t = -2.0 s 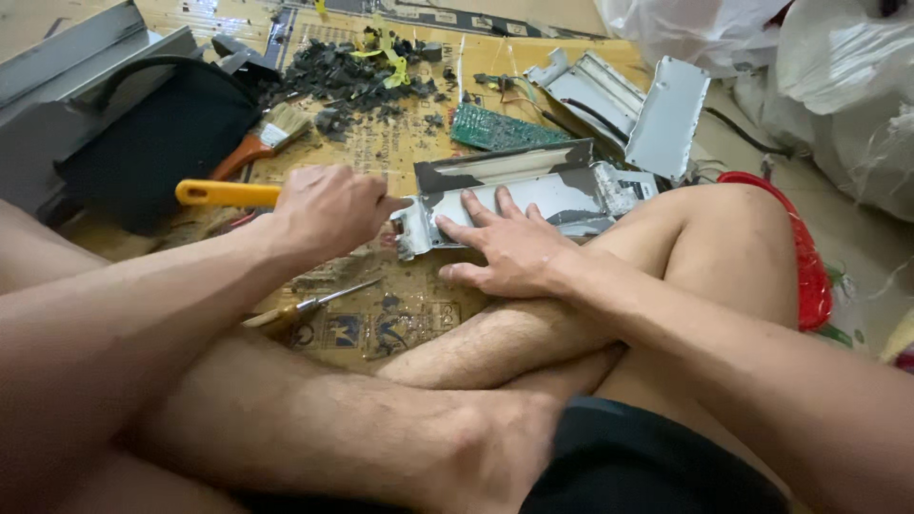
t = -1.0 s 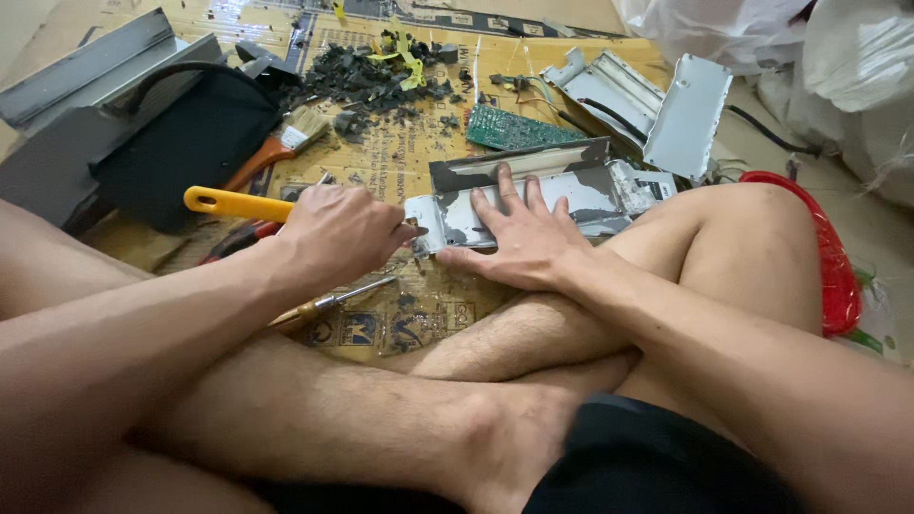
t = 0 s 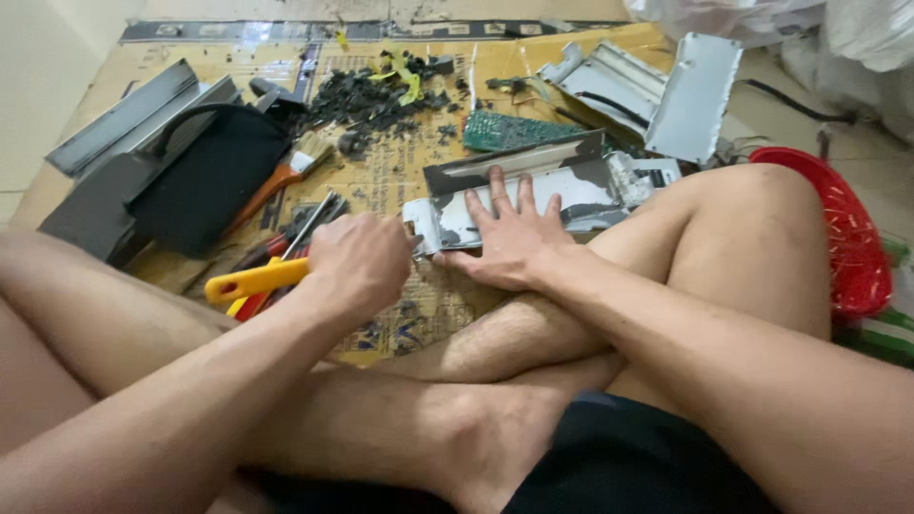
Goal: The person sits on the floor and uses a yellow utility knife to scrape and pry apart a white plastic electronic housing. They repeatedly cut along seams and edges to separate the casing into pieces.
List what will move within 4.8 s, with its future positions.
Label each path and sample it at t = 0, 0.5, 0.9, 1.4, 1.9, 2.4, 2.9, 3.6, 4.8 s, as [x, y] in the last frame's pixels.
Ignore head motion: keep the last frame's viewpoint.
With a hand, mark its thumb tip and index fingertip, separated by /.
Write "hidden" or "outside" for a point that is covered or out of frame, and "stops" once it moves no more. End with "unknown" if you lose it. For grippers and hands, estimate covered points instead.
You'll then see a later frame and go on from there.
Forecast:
yellow-handled knife: [303, 270] [272, 276] [295, 295] [312, 292] [311, 288] [315, 289] [305, 278] [250, 268] [293, 264]
white electronic housing with black residue: [521, 197] [534, 187] [528, 182] [524, 182] [522, 179] [523, 179] [523, 180] [489, 187] [487, 187]
left hand: [405, 243]/[387, 261] [384, 235]/[370, 253] [398, 238]/[385, 258] [391, 251]/[391, 262] [391, 245]/[393, 258] [399, 233]/[396, 254] [392, 227]/[383, 242] [362, 204]/[357, 224] [397, 257]/[389, 278]
right hand: [439, 253]/[469, 195] [462, 232]/[472, 202] [460, 222]/[468, 200] [460, 226]/[466, 201] [460, 226]/[464, 201] [457, 224]/[462, 202] [451, 221]/[463, 201] [478, 234]/[456, 224] [444, 265]/[446, 211]

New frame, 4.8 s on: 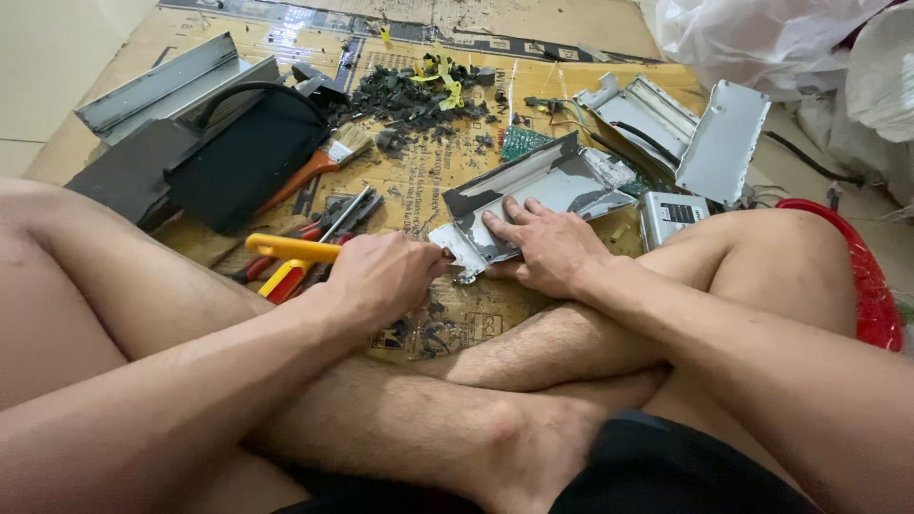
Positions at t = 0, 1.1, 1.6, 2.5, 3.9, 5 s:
left hand: [436, 258]/[422, 278] [403, 273]/[405, 269] [409, 274]/[407, 270] [418, 280]/[421, 272] [423, 281]/[418, 273] [427, 263]/[425, 274]

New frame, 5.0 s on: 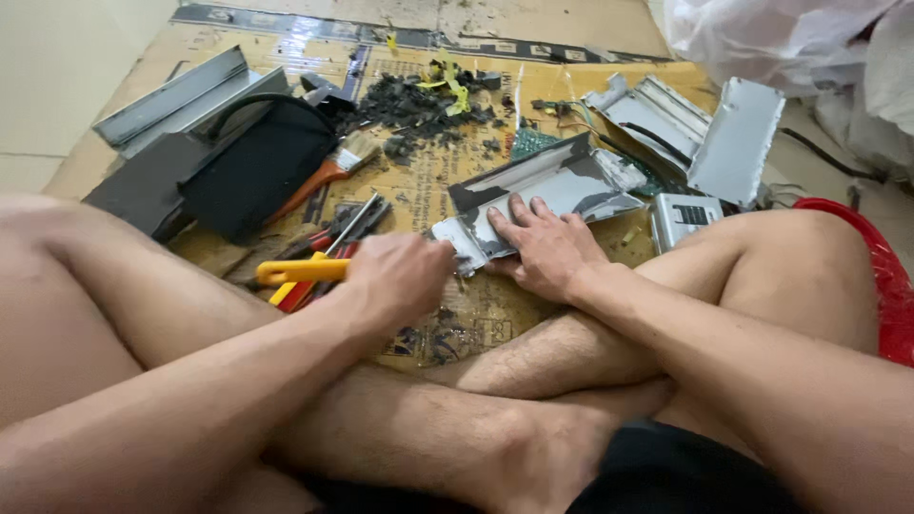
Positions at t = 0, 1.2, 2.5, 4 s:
yellow-handled knife: [341, 268] [342, 280] [321, 258] [326, 266]
left hand: [435, 270]/[433, 280] [436, 268]/[426, 285] [420, 270]/[410, 277] [409, 287]/[409, 274]

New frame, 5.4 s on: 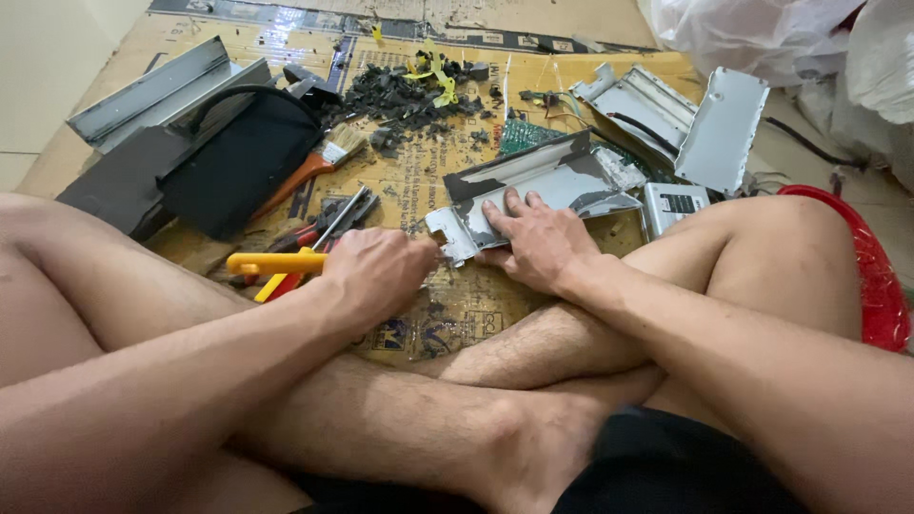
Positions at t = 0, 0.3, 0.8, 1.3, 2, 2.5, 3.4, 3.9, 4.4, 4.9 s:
yellow-handled knife: [318, 263] [317, 262] [327, 273] [309, 269] [332, 245] [329, 235] [302, 261] [405, 204] [335, 239] [335, 239]
white electronic housing with black residue: [528, 191] [529, 193] [528, 192] [535, 184] [524, 156] [522, 141] [513, 205] [526, 193] [540, 188] [546, 164]
thin screwdriver with amber handle: [399, 293] [399, 293] [399, 293] [399, 293] [399, 293] [399, 293] [399, 293] [399, 293] [415, 288] [416, 246]
left hand: [412, 262]/[407, 271] [420, 262]/[408, 269] [428, 265]/[423, 275] [408, 247]/[407, 262] [433, 211]/[427, 231] [425, 188]/[420, 207] [404, 215]/[406, 223] [390, 231]/[402, 229] [419, 299]/[406, 290] [411, 265]/[415, 266]
right hand: [474, 260]/[485, 209] [476, 256]/[486, 207] [471, 255]/[483, 207] [465, 257]/[456, 221] [469, 211]/[465, 178] [472, 189]/[470, 158] [533, 181]/[548, 187] [510, 221]/[539, 261] [543, 224]/[544, 225] [561, 211]/[580, 199]

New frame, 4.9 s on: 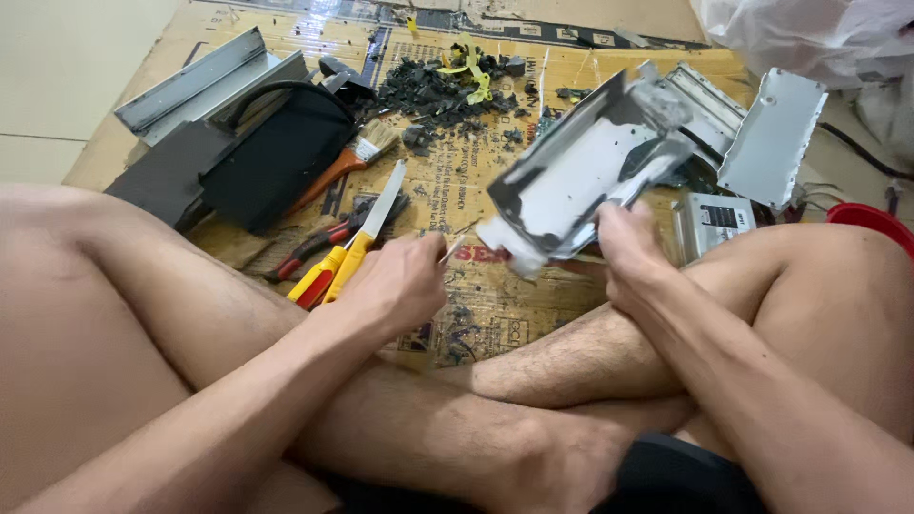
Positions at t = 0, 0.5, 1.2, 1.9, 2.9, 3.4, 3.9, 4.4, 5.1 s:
white electronic housing with black residue: [583, 171] [559, 203] [537, 203] [521, 191] [525, 186] [524, 187] stops
thin screwdriver with amber handle: [447, 254] [474, 278] hidden hidden hidden hidden hidden hidden hidden
left hand: [441, 272]/[444, 273] [474, 299]/[474, 311] [462, 306]/[467, 306] [464, 283]/[471, 303] [476, 267]/[481, 274] [473, 249]/[482, 263] [490, 242]/[491, 243] [478, 278]/[490, 291] [495, 280]/[500, 280]
right hand: [596, 222]/[616, 209] [561, 243]/[576, 244] [532, 265]/[560, 244] [478, 264]/[508, 269] [484, 260]/[508, 269] [492, 258]/[514, 266] [490, 256]/[512, 262] [497, 271]/[516, 277] [491, 270]/[512, 278]

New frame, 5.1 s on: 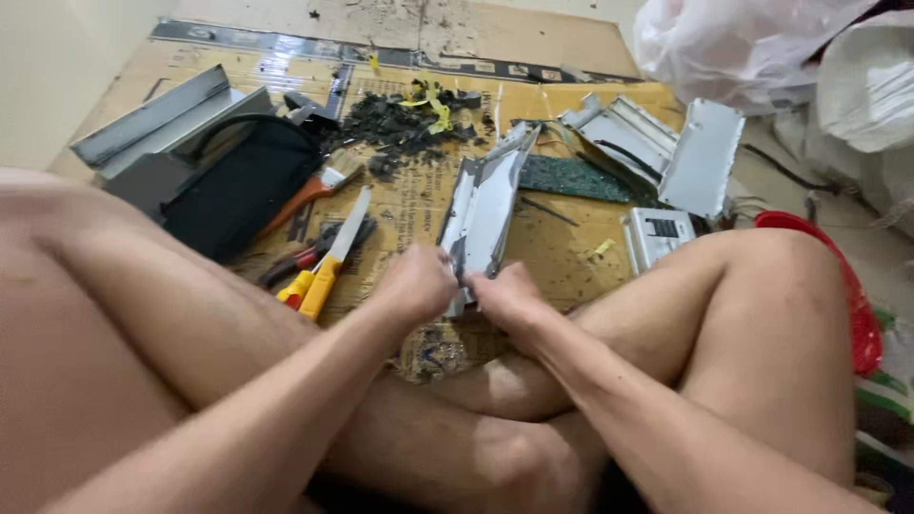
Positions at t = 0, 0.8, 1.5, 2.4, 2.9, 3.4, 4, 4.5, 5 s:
white electronic housing with black residue: [484, 211] [483, 213] [484, 212] [486, 208] [485, 211] [488, 210] [482, 210] [477, 207] [469, 180]
thin screwdriver with amber handle: hidden hidden [438, 284] hidden hidden [445, 287] [456, 303] hidden hidden
left hand: [458, 295]/[464, 295] [433, 316]/[437, 314] [433, 301]/[444, 306] [440, 287]/[452, 297] [447, 292]/[451, 305] [438, 310]/[445, 312] [461, 314]/[460, 307] [471, 321]/[454, 323] [461, 313]/[455, 327]
right hand: [454, 285]/[475, 293] [465, 271]/[487, 280] [465, 281]/[481, 291] [466, 276]/[485, 278] [469, 276]/[486, 281] [468, 275]/[485, 284] [481, 277]/[497, 278] [483, 264]/[495, 287] [483, 242]/[487, 256]

